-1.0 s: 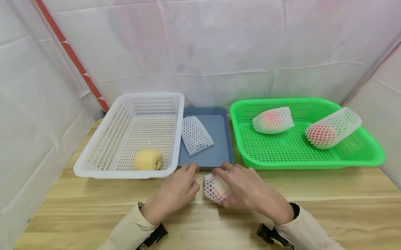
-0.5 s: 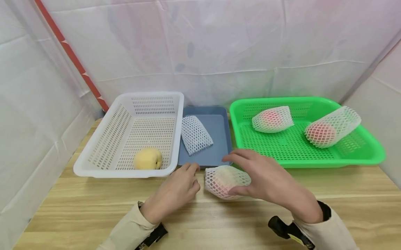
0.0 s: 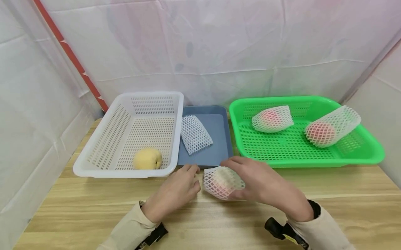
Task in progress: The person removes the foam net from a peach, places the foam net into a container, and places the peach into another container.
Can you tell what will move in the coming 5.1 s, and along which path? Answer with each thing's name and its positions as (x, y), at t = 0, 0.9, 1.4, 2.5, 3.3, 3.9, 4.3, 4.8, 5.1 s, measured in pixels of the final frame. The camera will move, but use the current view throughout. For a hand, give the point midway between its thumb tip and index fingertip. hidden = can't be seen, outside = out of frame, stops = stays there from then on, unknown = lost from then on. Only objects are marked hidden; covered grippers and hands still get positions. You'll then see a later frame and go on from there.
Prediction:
pale yellow peach with pink blush: (224, 183) (222, 181) (224, 176) (210, 172) (206, 171) (203, 169) (203, 168) stops
white foam net: (224, 183) (218, 180) (223, 176) (218, 170) (218, 170) (218, 167) (218, 166) stops
left hand: (205, 179) (212, 176) (218, 177) (214, 172) (213, 171) (211, 168) (209, 166) stops
right hand: (233, 182) (229, 182) (231, 176) (229, 175) (229, 176) (230, 172) (234, 170) stops

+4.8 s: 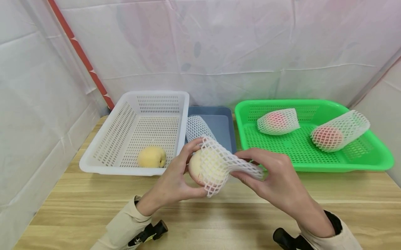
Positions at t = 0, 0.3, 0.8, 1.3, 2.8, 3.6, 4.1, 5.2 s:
pale yellow peach with pink blush: (206, 167) (205, 167) (204, 165) (204, 165) (198, 163) (198, 162) (198, 162) (194, 159)
white foam net: (224, 165) (224, 164) (225, 162) (226, 162) (229, 155) (228, 147) (225, 144) (218, 150)
left hand: (213, 166) (212, 165) (213, 164) (213, 164) (209, 162) (206, 161) (207, 161) (204, 159)
right hand: (239, 170) (240, 170) (242, 168) (242, 166) (246, 156) (245, 147) (243, 145) (232, 151)

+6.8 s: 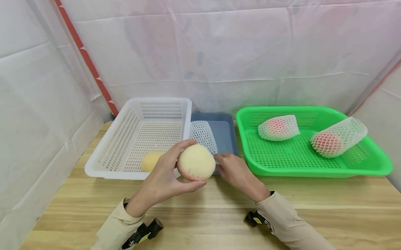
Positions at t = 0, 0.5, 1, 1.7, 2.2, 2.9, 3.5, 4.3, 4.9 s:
pale yellow peach with pink blush: (196, 163) (196, 164) (194, 161) (181, 152) (175, 148) (162, 143) (153, 143) (140, 143) (134, 146)
white foam net: (217, 161) (215, 158) (209, 158) (200, 159) (199, 155) (224, 163) stops
left hand: (207, 164) (208, 164) (205, 161) (192, 152) (185, 148) (170, 143) (160, 142) (146, 143) (139, 145)
right hand: (222, 166) (220, 168) (220, 163) (208, 158) (201, 160) (193, 158) stops

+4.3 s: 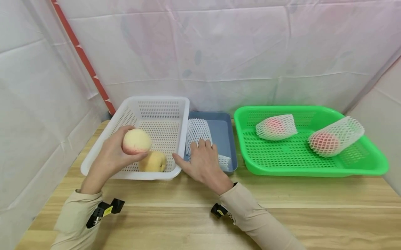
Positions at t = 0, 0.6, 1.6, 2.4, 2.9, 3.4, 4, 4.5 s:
pale yellow peach with pink blush: (137, 142) (130, 145) (129, 157) (128, 160) (126, 161) stops
left hand: (143, 142) (136, 145) (137, 156) (137, 153) (150, 146) (179, 143) (223, 136) (248, 144)
right hand: (190, 157) (189, 157) (189, 157) (189, 157) (191, 156) (205, 151) (242, 145) (280, 144)

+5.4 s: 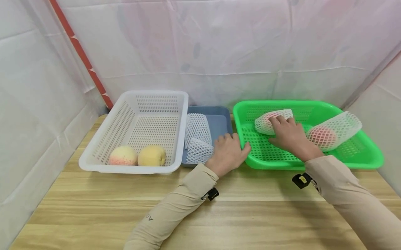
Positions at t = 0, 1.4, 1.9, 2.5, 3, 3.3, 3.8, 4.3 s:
pink and yellow peach: (273, 122) (273, 139) (273, 138) (261, 136) (240, 166) (230, 182) (230, 190) (230, 189)
white foam net: (274, 119) (267, 139) (267, 138) (256, 135) (234, 166) (225, 181) (226, 190) (228, 189)
left hand: (249, 145) (248, 147) (249, 146) (237, 149) (212, 172) (203, 180) stops
right hand: (278, 129) (278, 141) (278, 139) (266, 135) (242, 168) (233, 184) (231, 194) (238, 193)

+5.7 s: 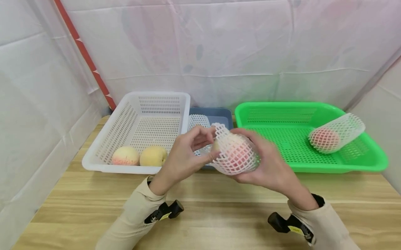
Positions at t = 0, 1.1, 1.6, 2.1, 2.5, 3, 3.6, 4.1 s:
pink and yellow peach: (233, 152) (218, 149) (216, 148) (213, 145) (210, 143) (209, 143) (205, 141) (204, 146)
white foam net: (235, 151) (233, 148) (233, 147) (232, 143) (233, 141) (235, 145) (238, 143) (239, 143)
left hand: (223, 147) (235, 145) (234, 142) (230, 136) (227, 134) (225, 133) (221, 135) (217, 135)
right hand: (239, 156) (233, 148) (232, 148) (235, 147) (239, 142) (245, 141) (250, 140) (252, 137)

